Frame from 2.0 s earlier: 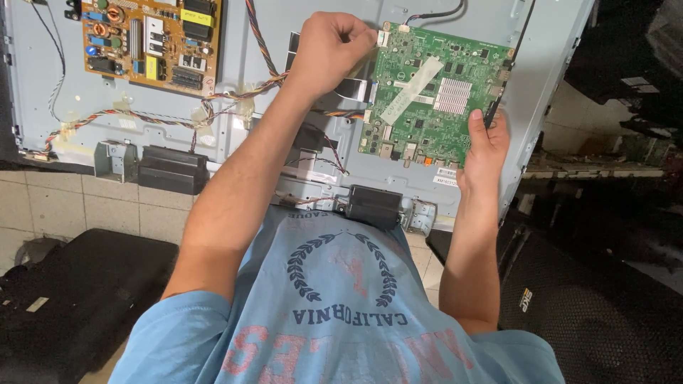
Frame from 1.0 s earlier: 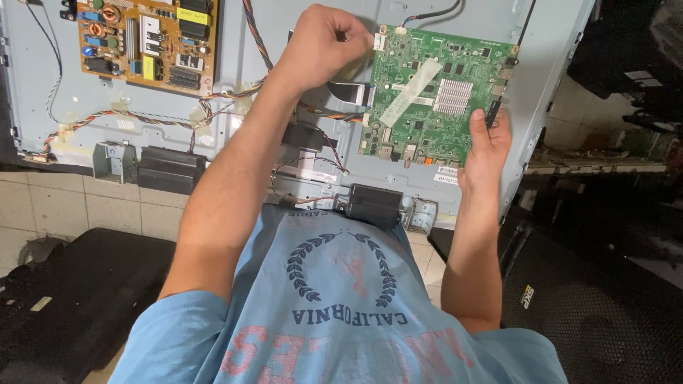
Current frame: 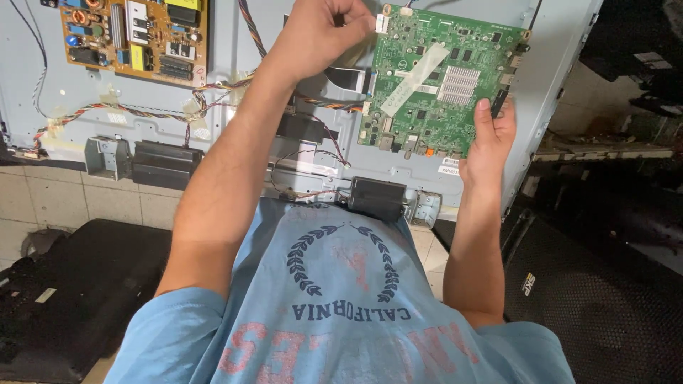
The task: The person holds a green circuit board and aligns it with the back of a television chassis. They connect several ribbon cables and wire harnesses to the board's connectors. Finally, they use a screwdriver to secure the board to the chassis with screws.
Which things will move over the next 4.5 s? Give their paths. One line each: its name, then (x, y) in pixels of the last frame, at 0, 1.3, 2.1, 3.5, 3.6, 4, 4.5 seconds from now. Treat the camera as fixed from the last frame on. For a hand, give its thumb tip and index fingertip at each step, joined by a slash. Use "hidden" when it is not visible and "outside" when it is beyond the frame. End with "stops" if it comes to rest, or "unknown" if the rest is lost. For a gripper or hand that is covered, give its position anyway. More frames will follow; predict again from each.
green circuit board: (443, 82) (441, 79) (438, 81) (431, 84) (433, 78) (462, 72) (437, 88)
thick multicolored twisted wire harness: (261, 51) (275, 58) (275, 58) (275, 58) (275, 58) (275, 58) (257, 34)
thin twisted wire harness with white connector: (235, 84) (258, 89) (259, 85) (258, 77) (255, 75) (245, 84) (342, 11)
left hand: (369, 21)/(361, 39) (359, 104)/(335, 125) (359, 106)/(343, 125) (349, 120)/(332, 131) (349, 104)/(334, 122) (346, 100)/(334, 116) (367, 23)/(342, 48)
right hand: (483, 99)/(493, 83) (485, 87)/(486, 91) (485, 86)/(485, 81) (474, 82)/(475, 83) (475, 85)/(475, 87) (501, 77)/(527, 70) (479, 97)/(483, 86)

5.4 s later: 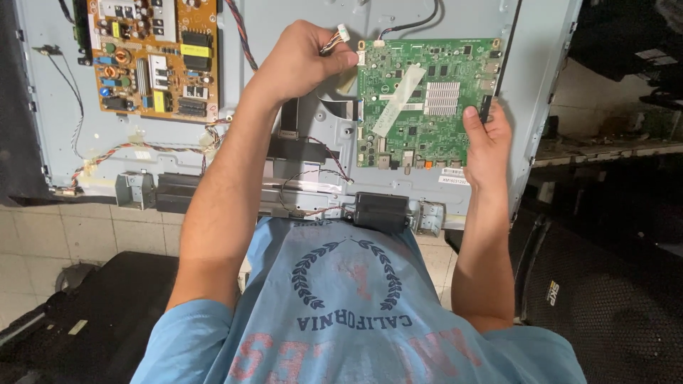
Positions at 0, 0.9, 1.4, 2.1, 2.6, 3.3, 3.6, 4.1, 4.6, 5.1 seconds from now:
green circuit board: (427, 103) (422, 115) (420, 117) (417, 116) (435, 106) (431, 107) (431, 105) (431, 103) (433, 101) (428, 104)
thick multicolored twisted wire harness: (253, 64) (242, 47) (243, 43) (243, 56) (281, 85) stops
thin twisted wire harness with white connector: (332, 43) (338, 57) (337, 58) (334, 61) (271, 115) (274, 129) (277, 129) (273, 129) (273, 129) (270, 135)
left hand: (357, 57)/(340, 72) (352, 85)/(345, 85) (349, 89)/(342, 86) (346, 88)/(340, 91) (356, 116)/(358, 103) (353, 124)/(352, 132) (352, 121)/(352, 133) (352, 120)/(351, 131) (354, 120)/(354, 129) (353, 128)/(356, 128)
right hand: (468, 108)/(469, 100) (462, 119)/(463, 105) (460, 123)/(461, 117) (457, 120)/(458, 109) (474, 110)/(476, 110) (471, 108)/(474, 113) (471, 108)/(474, 113) (469, 106)/(472, 111) (470, 105)/(475, 110) (466, 109)/(469, 108)

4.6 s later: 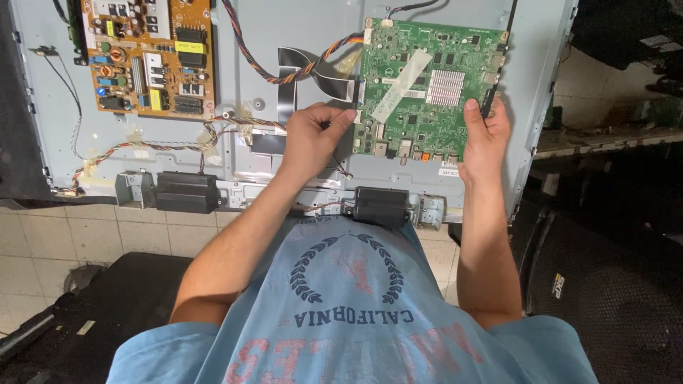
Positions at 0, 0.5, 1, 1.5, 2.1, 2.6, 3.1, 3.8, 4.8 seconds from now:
green circuit board: (430, 91) (425, 95) (423, 93) (420, 97) (414, 95) (423, 92) (428, 85) (428, 74) (429, 71)
thin twisted wire harness with white connector: (267, 123) (263, 129) (262, 130) (260, 134) (271, 130) (278, 131) (276, 114) stops
left hand: (351, 113)/(351, 122) (350, 122)/(353, 121) (348, 122)/(351, 122) (348, 127)/(349, 126) (355, 114)/(352, 116) (364, 108)/(360, 102) (370, 105)/(364, 99) (402, 158)/(425, 90) (451, 70)/(442, 9)
right hand: (469, 94)/(473, 99) (464, 98)/(468, 97) (463, 100)/(466, 89) (462, 96)/(462, 90) (453, 107)/(479, 100) (451, 151)/(477, 133) (425, 144)/(460, 127) (470, 116)/(501, 90) (434, 127)/(431, 133)

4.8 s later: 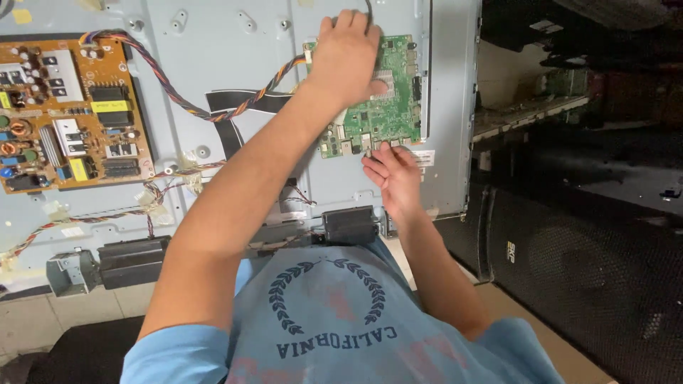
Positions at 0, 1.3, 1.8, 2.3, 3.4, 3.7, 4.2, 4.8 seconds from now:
left hand: (388, 90)/(368, 36) (398, 89)/(375, 34) (405, 88)/(385, 42) (409, 80)/(383, 48) (319, 163)/(320, 146) (321, 160)/(322, 149) (336, 150)/(316, 127) (331, 85)/(305, 64)

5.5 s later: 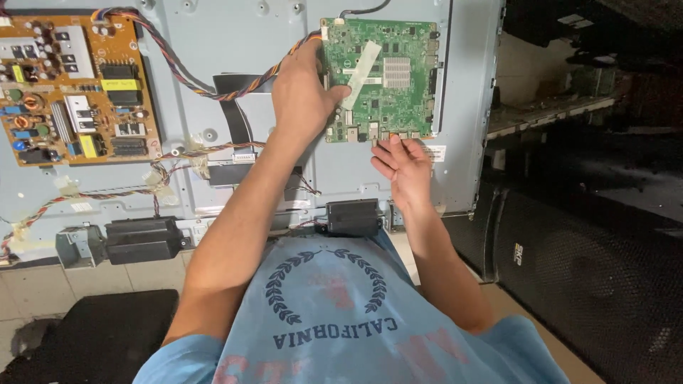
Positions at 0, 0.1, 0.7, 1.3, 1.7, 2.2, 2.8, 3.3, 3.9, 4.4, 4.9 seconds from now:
green circuit board: (380, 80) (381, 77) (388, 77) (393, 78) (399, 80) (407, 75) (390, 77) (388, 91) stops
left hand: (348, 91)/(317, 45) (349, 88)/(319, 40) (352, 86)/(324, 57) (356, 86)/(325, 54) (334, 62)/(327, 47) (339, 78)/(336, 42) (338, 61)/(323, 34) (262, 194)/(260, 200) (212, 293)/(205, 287) (173, 360)/(167, 359) (187, 332)/(186, 313)
right hand: (395, 138)/(391, 140) (394, 138)/(389, 138) (396, 134)/(391, 136) (397, 134)/(391, 138) (400, 133)/(397, 138) (399, 132)/(396, 136) (399, 130)/(393, 145) (404, 151)/(396, 156) (352, 223)/(348, 217) (258, 304)/(259, 294) (381, 315)/(387, 316)

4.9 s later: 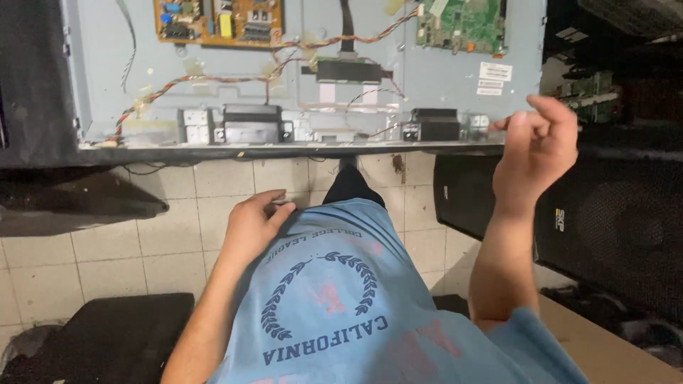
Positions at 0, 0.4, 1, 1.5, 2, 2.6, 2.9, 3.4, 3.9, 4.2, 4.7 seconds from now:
green circuit board: (462, 21) (462, 21) (450, 4) outside outside (325, 54) (343, 40) (344, 38) (352, 34) (348, 37) (360, 29)
left hand: (289, 203)/(282, 193) (403, 85)/(399, 70) (420, 45)/(417, 28) outside/(404, 12) outside (258, 1)/(266, 25) outside/(282, 16) outside outside/(281, 14) outside outside
right hand: (518, 111)/(530, 98) (472, 64)/(485, 36) (466, 41)/(466, 33) (454, 20)/(457, 6) (442, 46)/(451, 39) (428, 57)/(428, 51) (438, 61)/(427, 52) (430, 65)/(420, 34) (434, 54)/(424, 35) (425, 61)/(424, 37) (422, 63)/(420, 65)

